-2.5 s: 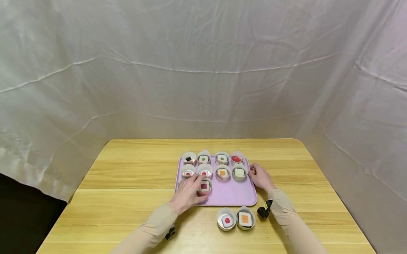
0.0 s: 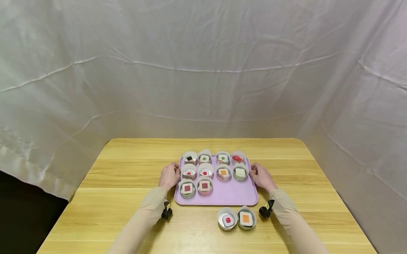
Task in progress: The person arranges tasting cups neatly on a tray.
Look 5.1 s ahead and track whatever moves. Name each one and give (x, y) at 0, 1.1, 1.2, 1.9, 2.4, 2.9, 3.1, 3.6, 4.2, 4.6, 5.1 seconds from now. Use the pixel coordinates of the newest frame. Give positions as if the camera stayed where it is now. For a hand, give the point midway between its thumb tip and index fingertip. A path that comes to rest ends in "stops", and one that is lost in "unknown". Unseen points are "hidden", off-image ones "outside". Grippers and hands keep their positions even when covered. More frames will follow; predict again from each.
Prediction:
tasting cup with red-dot sushi piece: (227, 219) (227, 219) (227, 219) (227, 219) (227, 219) (227, 219) (227, 219) (226, 220) (226, 220) (227, 214) (228, 202)
right hand: (251, 171) (241, 171) (237, 174) (217, 205) (218, 221) (219, 227) (221, 228) (223, 227) (224, 225) (224, 219) (225, 204)

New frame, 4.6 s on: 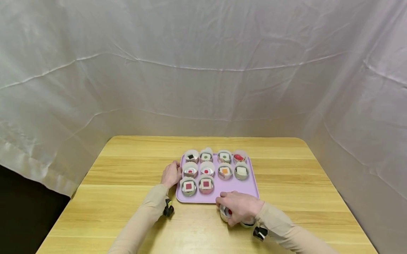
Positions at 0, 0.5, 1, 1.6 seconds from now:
tasting cup with red-dot sushi piece: (228, 212) (229, 201) (228, 191) hidden
right hand: (225, 217) (227, 203) (223, 189) unknown

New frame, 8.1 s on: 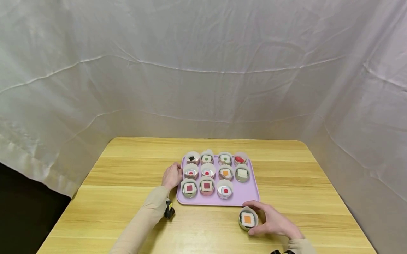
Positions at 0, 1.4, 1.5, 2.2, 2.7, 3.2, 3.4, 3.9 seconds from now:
tasting cup with orange-square sushi piece: (248, 219) (249, 218) (249, 218) (251, 211) (251, 197) (248, 191) (247, 191) hidden
right hand: (246, 218) (245, 221) (245, 220) (248, 213) (248, 198) (245, 193) (245, 192) unknown

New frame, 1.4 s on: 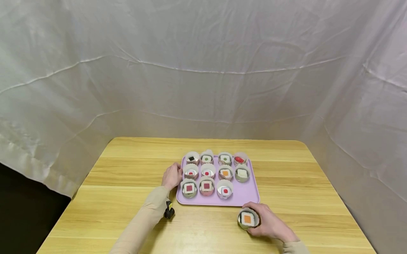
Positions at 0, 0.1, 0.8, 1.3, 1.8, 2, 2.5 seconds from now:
tasting cup with orange-square sushi piece: (249, 219) (249, 219) (251, 211) (251, 197) (248, 192) (247, 192) hidden
right hand: (245, 221) (244, 221) (247, 214) (248, 198) (245, 194) (245, 193) unknown

